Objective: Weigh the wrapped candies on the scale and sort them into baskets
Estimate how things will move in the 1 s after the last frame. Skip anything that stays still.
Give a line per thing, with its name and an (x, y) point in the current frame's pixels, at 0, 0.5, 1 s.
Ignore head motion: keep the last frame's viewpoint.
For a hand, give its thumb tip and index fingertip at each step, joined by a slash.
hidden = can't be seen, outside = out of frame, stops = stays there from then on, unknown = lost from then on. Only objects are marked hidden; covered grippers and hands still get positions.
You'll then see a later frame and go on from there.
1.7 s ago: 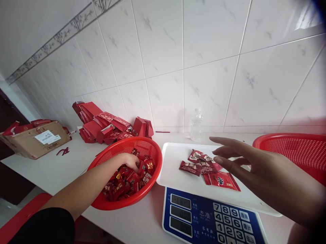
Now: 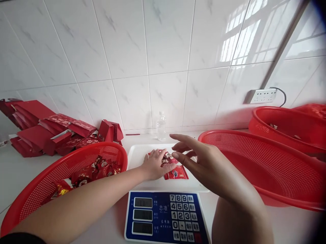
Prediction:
red and orange wrapped candy: hidden (157, 153) (150, 154)
right hand: (175, 152)/(168, 138) (177, 151)/(171, 136) (157, 168)/(155, 149)

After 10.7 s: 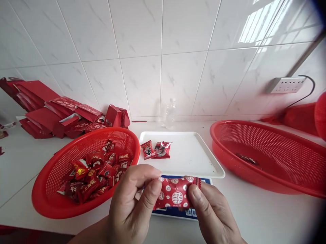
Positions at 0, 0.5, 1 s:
red candy packet with white dots: (176, 192) (176, 185) (172, 186)
left hand: (156, 180)/(157, 173) (150, 178)/(156, 158) (161, 179)/(162, 161)
right hand: (188, 184)/(186, 213) (187, 188)/(171, 185) (190, 192)/(180, 175)

